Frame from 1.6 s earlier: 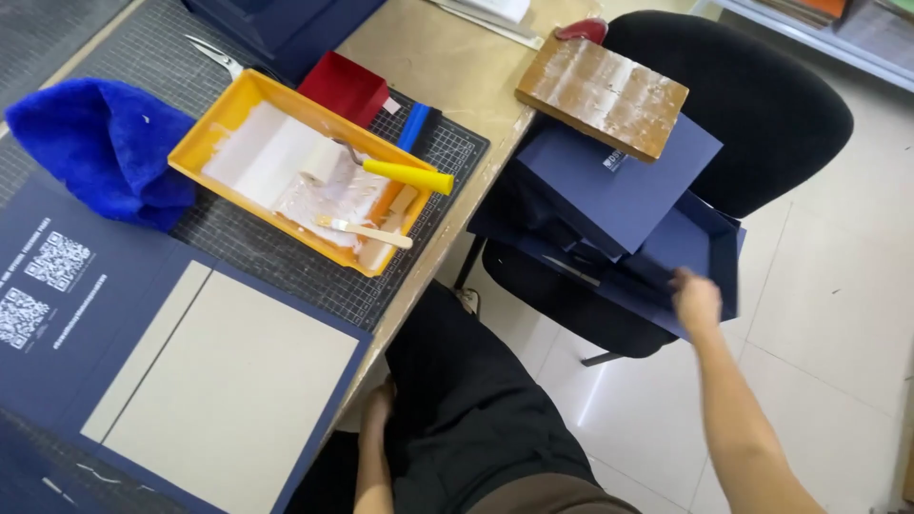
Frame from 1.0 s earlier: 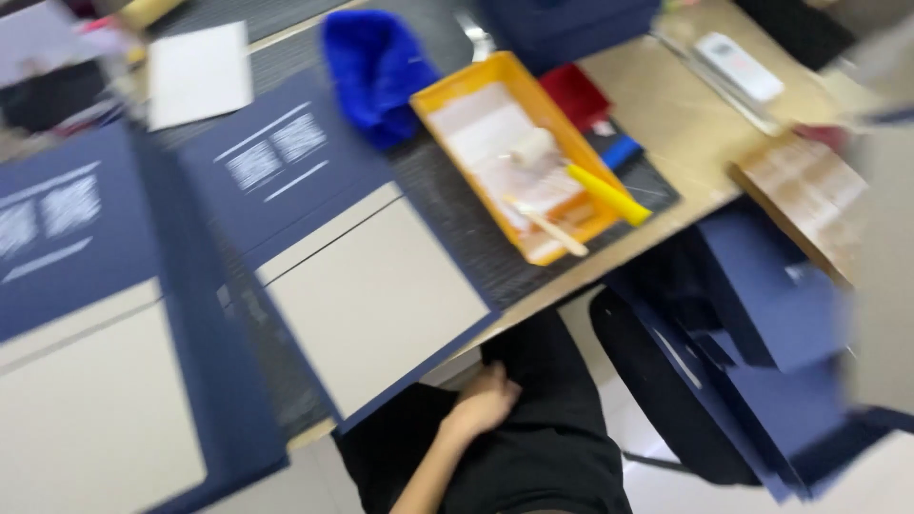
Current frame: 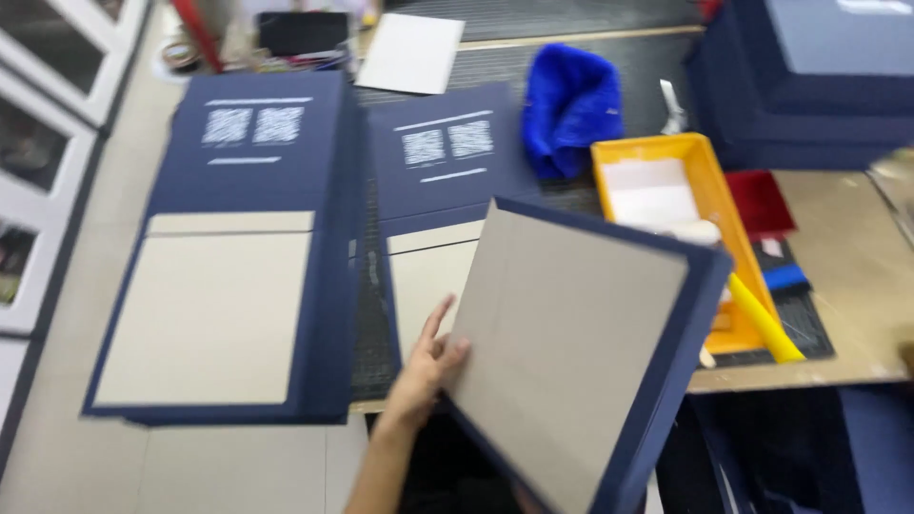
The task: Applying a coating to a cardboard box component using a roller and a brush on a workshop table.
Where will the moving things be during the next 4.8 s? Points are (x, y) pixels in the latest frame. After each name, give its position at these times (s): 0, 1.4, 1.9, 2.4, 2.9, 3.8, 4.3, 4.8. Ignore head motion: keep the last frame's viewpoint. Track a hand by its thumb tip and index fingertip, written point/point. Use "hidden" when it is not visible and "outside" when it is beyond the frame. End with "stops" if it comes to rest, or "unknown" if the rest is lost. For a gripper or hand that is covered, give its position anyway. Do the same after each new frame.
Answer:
navy box tray with grey cardboard base: (574, 357) (507, 314) stops
small paint roller with yellow handle: (737, 288) (737, 288) (737, 288) (828, 294) (841, 260) (788, 296) (780, 259) (820, 302)
wooden-handled brush: (707, 356) (707, 356) (707, 356) (742, 326) (829, 364) hidden hidden (839, 375)
yellow paint tray: (678, 228) (752, 278) (734, 260) stops
left hand: (464, 343)/(446, 301) (436, 315)/(434, 282) (658, 394)/(680, 363) (760, 365)/(774, 366) (840, 405)/(838, 423) (643, 477)/(651, 484) (519, 455)/(525, 453) (418, 409)/(416, 398)
right hand: (554, 450)/(539, 437) (807, 375)/(818, 369) (825, 358)/(849, 355) (834, 318)/(823, 294) (838, 295)/(833, 264) (789, 316)/(782, 296) (789, 294)/(775, 274) (830, 305)/(808, 293)

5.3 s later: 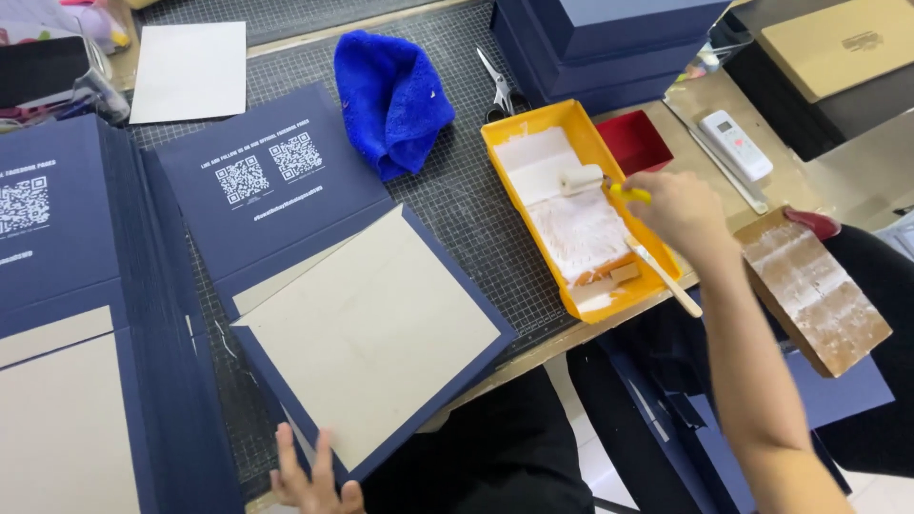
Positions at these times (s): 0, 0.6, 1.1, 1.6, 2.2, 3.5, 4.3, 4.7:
navy box tray with grey cardboard base: (371, 340) (398, 346) (410, 334) (402, 338) (416, 309) (423, 296) (414, 314) (422, 308)
small paint roller with yellow handle: (617, 188) (616, 246) (590, 221) (615, 238) (560, 219) (410, 430) (348, 319) (398, 298)
left hand: (349, 476)/(321, 434) (447, 499)/(404, 446) (435, 500)/(406, 472) (402, 447)/(407, 416) (433, 428)/(445, 402) (472, 413)/(463, 404) stops
right hand: (629, 202)/(627, 194) (624, 252)/(620, 237) (613, 230)/(596, 220) (631, 233)/(620, 228) (594, 246)/(589, 218) (520, 412)/(474, 379) (442, 305)/(411, 283) (472, 294)/(448, 272)

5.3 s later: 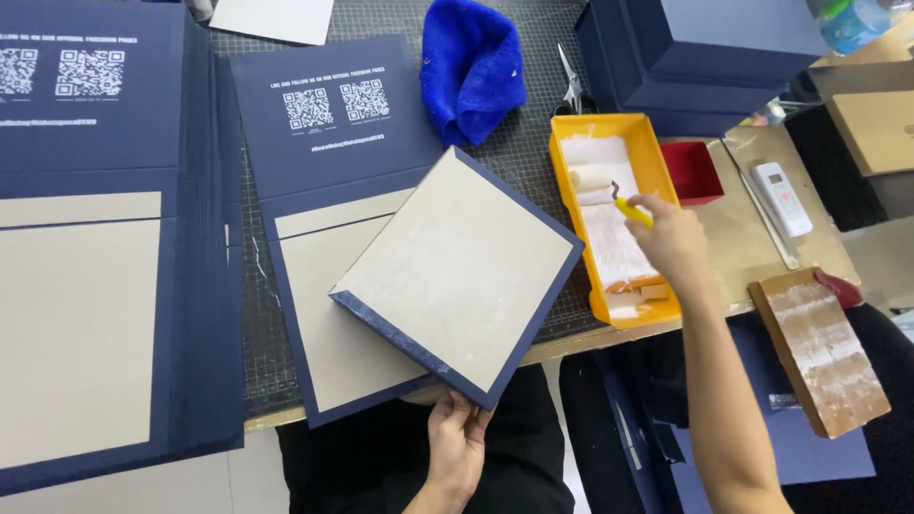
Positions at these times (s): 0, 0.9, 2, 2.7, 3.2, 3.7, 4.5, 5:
navy box tray with grey cardboard base: (457, 274) (457, 274) (432, 291) (439, 290) (441, 290) (440, 290) stops
small paint roller with yellow handle: (621, 204) (686, 240) (689, 260) (525, 242) (506, 201) (499, 195) (484, 263) (426, 261)
left hand: (458, 385)/(470, 370) (459, 386)/(471, 373) (399, 406)/(412, 386) (409, 400)/(433, 384) (410, 400)/(433, 385) (407, 400)/(430, 382) stops
right hand: (630, 220)/(628, 204) (699, 257)/(696, 244) (695, 261)/(691, 245) (543, 267)/(533, 244) (524, 223)/(516, 207) (523, 221)/(509, 196) (514, 290)/(490, 258) (460, 294)/(439, 264)

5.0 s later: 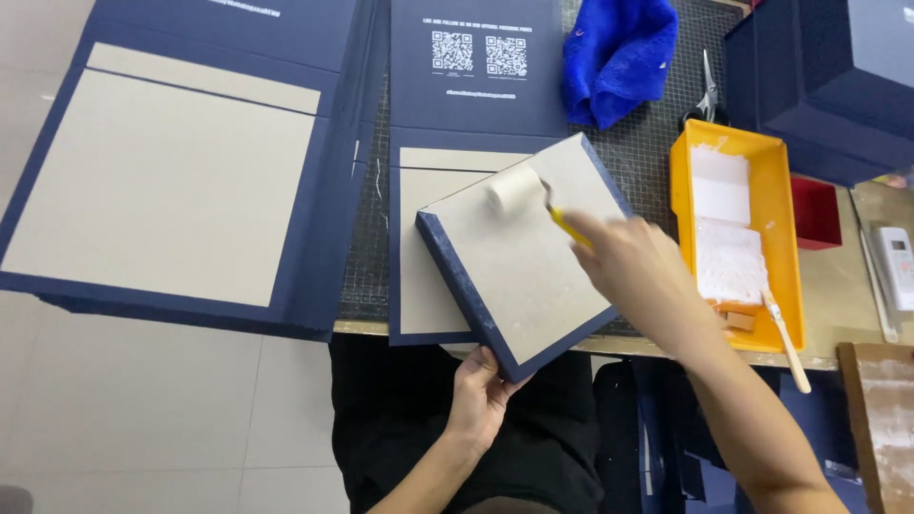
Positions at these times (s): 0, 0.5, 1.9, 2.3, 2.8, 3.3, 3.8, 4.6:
small paint roller with yellow handle: (557, 216) (519, 227) (563, 369) (586, 408) (559, 347) (655, 301) (554, 344) (754, 292)
left hand: (489, 343)/(507, 330) (492, 344)/(508, 331) (493, 343)/(509, 331) (494, 342)/(510, 329) (452, 349)/(470, 338) (447, 345)/(463, 341) stops
right hand: (583, 254)/(568, 222) (547, 268)/(531, 235) (594, 418)/(573, 374) (607, 448)/(590, 401) (608, 367)/(568, 338) (698, 314)/(666, 299) (611, 354)/(572, 336) (771, 320)/(747, 291)

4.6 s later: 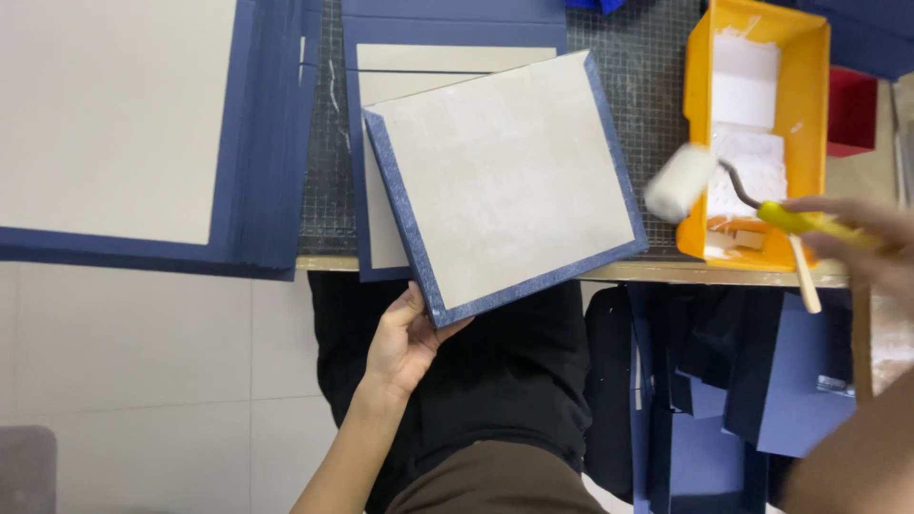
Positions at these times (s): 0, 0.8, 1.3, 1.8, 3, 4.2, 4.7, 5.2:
navy box tray with grey cardboard base: (503, 186) (502, 181) (507, 185) (506, 188) (533, 183) (548, 177) (547, 173) (547, 168)
small paint roller with yellow handle: (768, 211) (691, 251) (638, 96) (683, 198) (651, 276) (477, 120) (484, 191) (558, 319)
left hand: (417, 280)/(439, 274) (431, 285)/(447, 281) (435, 284)/(451, 282) (434, 285)/(452, 285) (465, 285)/(483, 287) (484, 281)/(504, 267) stops
right hand: (785, 243)/(761, 210) (711, 291)/(701, 258) (656, 114)/(643, 86) (705, 222)/(690, 188) (678, 310)/(662, 269) (497, 154)/(493, 133) (502, 231)/(488, 195) (577, 372)/(565, 320)

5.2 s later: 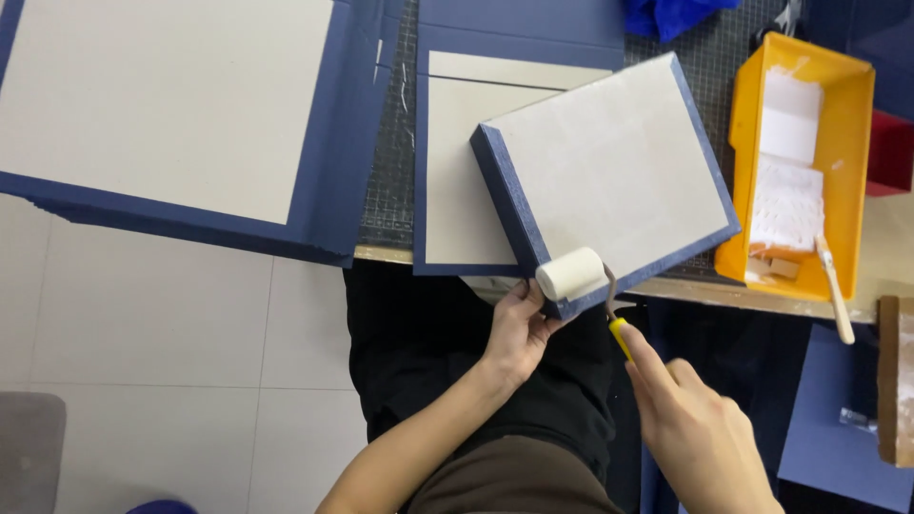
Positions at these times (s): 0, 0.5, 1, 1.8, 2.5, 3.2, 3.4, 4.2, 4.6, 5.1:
navy box tray with grey cardboard base: (608, 183) (586, 201) (556, 194) (551, 195) (558, 200) (594, 207) stops
small paint roller with yellow handle: (617, 326) (721, 283) (540, 282) (738, 301) (609, 239) (774, 266) (752, 150) (774, 311) (681, 101) (723, 310)
left hand: (538, 281)/(548, 275) (467, 285)/(491, 275) (479, 301)/(468, 271) (476, 297)/(469, 277) (478, 312)/(469, 270) (511, 306)/(522, 290) (512, 305)/(523, 286) (521, 303)/(526, 289) (519, 304)/(524, 294) (526, 301)/(533, 293)
right hand: (632, 378)/(625, 326) (746, 346)/(731, 289) (587, 304)/(546, 277) (789, 326)/(765, 294) (650, 277)/(620, 241) (796, 298)/(788, 266) (762, 165)/(756, 151) (801, 348)/(786, 308) (704, 128)/(688, 109) (743, 344)/(726, 301)

